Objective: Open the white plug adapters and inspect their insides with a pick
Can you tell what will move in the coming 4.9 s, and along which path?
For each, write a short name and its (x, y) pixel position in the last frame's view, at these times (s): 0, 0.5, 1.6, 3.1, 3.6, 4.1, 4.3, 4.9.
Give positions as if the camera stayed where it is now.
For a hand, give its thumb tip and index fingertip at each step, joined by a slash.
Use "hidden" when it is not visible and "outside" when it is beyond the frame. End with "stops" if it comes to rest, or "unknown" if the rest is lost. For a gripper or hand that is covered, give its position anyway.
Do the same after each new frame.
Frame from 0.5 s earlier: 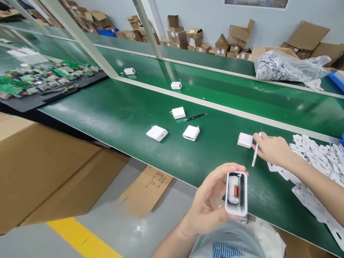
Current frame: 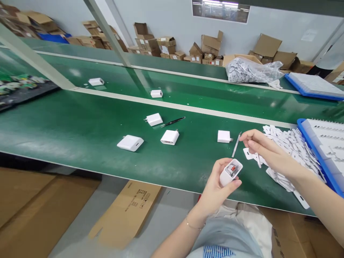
white plug adapter: (231, 173) (249, 164) (262, 167) outside outside hidden hidden hidden
white plug adapter: (156, 94) (156, 94) (156, 94) (156, 94) (156, 94) (224, 98) (230, 99) (244, 151)
white slotted end cover: (248, 153) (252, 164) (260, 178) hidden hidden hidden hidden hidden
white slotted end cover: hidden hidden hidden (246, 152) (246, 152) (246, 152) (245, 152) (258, 148)
left hand: (240, 180)/(233, 160) (243, 168)/(253, 156) (265, 180)/(256, 156) unknown
right hand: (248, 140)/(239, 142) (262, 137)/(258, 136) (271, 176)/(266, 154) outside outside (292, 171)/(290, 158) (256, 161)/(243, 151) (259, 147)/(251, 144)

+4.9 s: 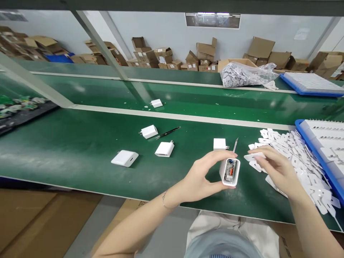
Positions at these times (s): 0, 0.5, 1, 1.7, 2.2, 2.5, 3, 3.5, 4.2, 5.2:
white plug adapter: (230, 171) hidden hidden (271, 190) hidden (276, 204) hidden (260, 202) (192, 178) (197, 188)
slim silver pick: (235, 145) (235, 145) (235, 145) (235, 145) (235, 145) (235, 145) (235, 145) (235, 145) (233, 152) hidden
white slotted end cover: (254, 156) (246, 196) (253, 185) (264, 193) (255, 180) (253, 180) (256, 183) (255, 190) (213, 168) (222, 196)
left hand: (236, 188)/(238, 159) (247, 212)/(256, 180) (247, 200)/(249, 166) (261, 195)/(252, 166) (257, 183)/(251, 164) (258, 184)/(252, 166) (254, 187)/(254, 166) (259, 194)/(247, 163) (206, 167)/(210, 157) (215, 199)/(213, 190)
right hand: (254, 156)/(246, 153) (248, 198)/(235, 185) (248, 184)/(243, 162) (264, 189)/(255, 178) (261, 173)/(249, 167) (257, 173)/(248, 170) (264, 180)/(251, 169) (265, 187)/(250, 185) (242, 152)/(232, 153) unknown

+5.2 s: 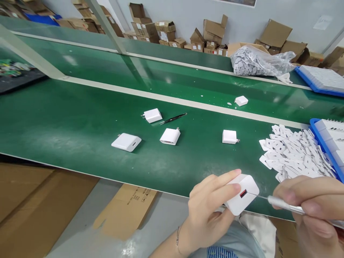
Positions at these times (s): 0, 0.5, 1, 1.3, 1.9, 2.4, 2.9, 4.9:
white plug adapter: (241, 193) (245, 192) (237, 182) (234, 181) (209, 142) (211, 140) (221, 167) (139, 157)
white plug adapter: (241, 101) (241, 101) (241, 101) (241, 101) (265, 106) (246, 118) (247, 124) (247, 124)
slim silver pick: hidden hidden (328, 197) (249, 159) (235, 148) stops
white slotted end cover: (243, 194) (247, 193) (239, 182) (234, 181) (211, 145) (212, 142) (227, 164) hidden
left hand: (235, 197)/(241, 191) (237, 195)/(245, 188) (237, 188)/(239, 177) (239, 190)/(230, 171) (213, 148)/(215, 137) (215, 147)/(215, 134) (222, 168)/(225, 158) (239, 148)/(240, 133)

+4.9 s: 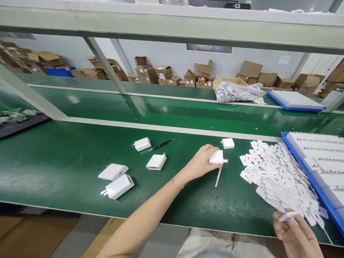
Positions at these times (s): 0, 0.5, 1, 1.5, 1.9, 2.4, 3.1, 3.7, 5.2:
white plug adapter: (216, 158) (234, 202) (230, 225) (237, 227) (237, 209) (239, 202) (279, 217) (293, 232) outside
white slotted end cover: (288, 216) (261, 198) (241, 222) (239, 227) (242, 218) (240, 219) (278, 219) (297, 256) hidden
left hand: (219, 165)/(219, 152) (240, 223)/(231, 183) outside/(229, 199) (235, 256)/(235, 254) (236, 237)/(248, 243) (241, 229)/(233, 186) (275, 213)/(277, 203) outside/(284, 207) unknown
right hand: (285, 219)/(280, 216) (262, 199)/(258, 197) (249, 230)/(241, 224) (248, 234)/(234, 239) (241, 217)/(232, 187) (250, 220)/(242, 184) (280, 226)/(284, 201) outside/(303, 217) outside

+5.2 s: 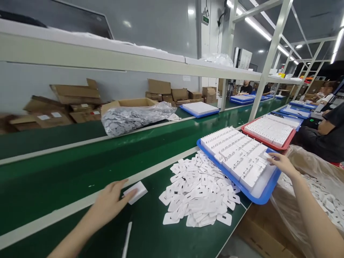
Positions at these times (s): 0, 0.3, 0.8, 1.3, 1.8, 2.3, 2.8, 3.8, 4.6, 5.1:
white plug adapter: (136, 192) (139, 189) outside hidden hidden outside outside outside outside outside
right hand: (265, 154)/(267, 154) (265, 153)/(264, 154) (194, 180)/(194, 175) outside unknown

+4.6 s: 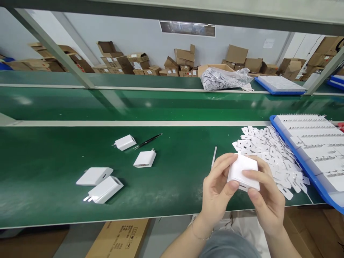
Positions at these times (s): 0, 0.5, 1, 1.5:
white plug adapter: (244, 173) (249, 180) (247, 179) (240, 173)
white slotted end cover: (244, 187) (250, 196) (249, 196) (241, 188)
left hand: (238, 184)/(239, 159) (250, 204)/(249, 186) (242, 201)/(246, 191) (237, 184)/(239, 179)
right hand: (247, 186)/(241, 177) (254, 196)/(248, 190) (252, 197)/(243, 184) (245, 185)/(238, 179)

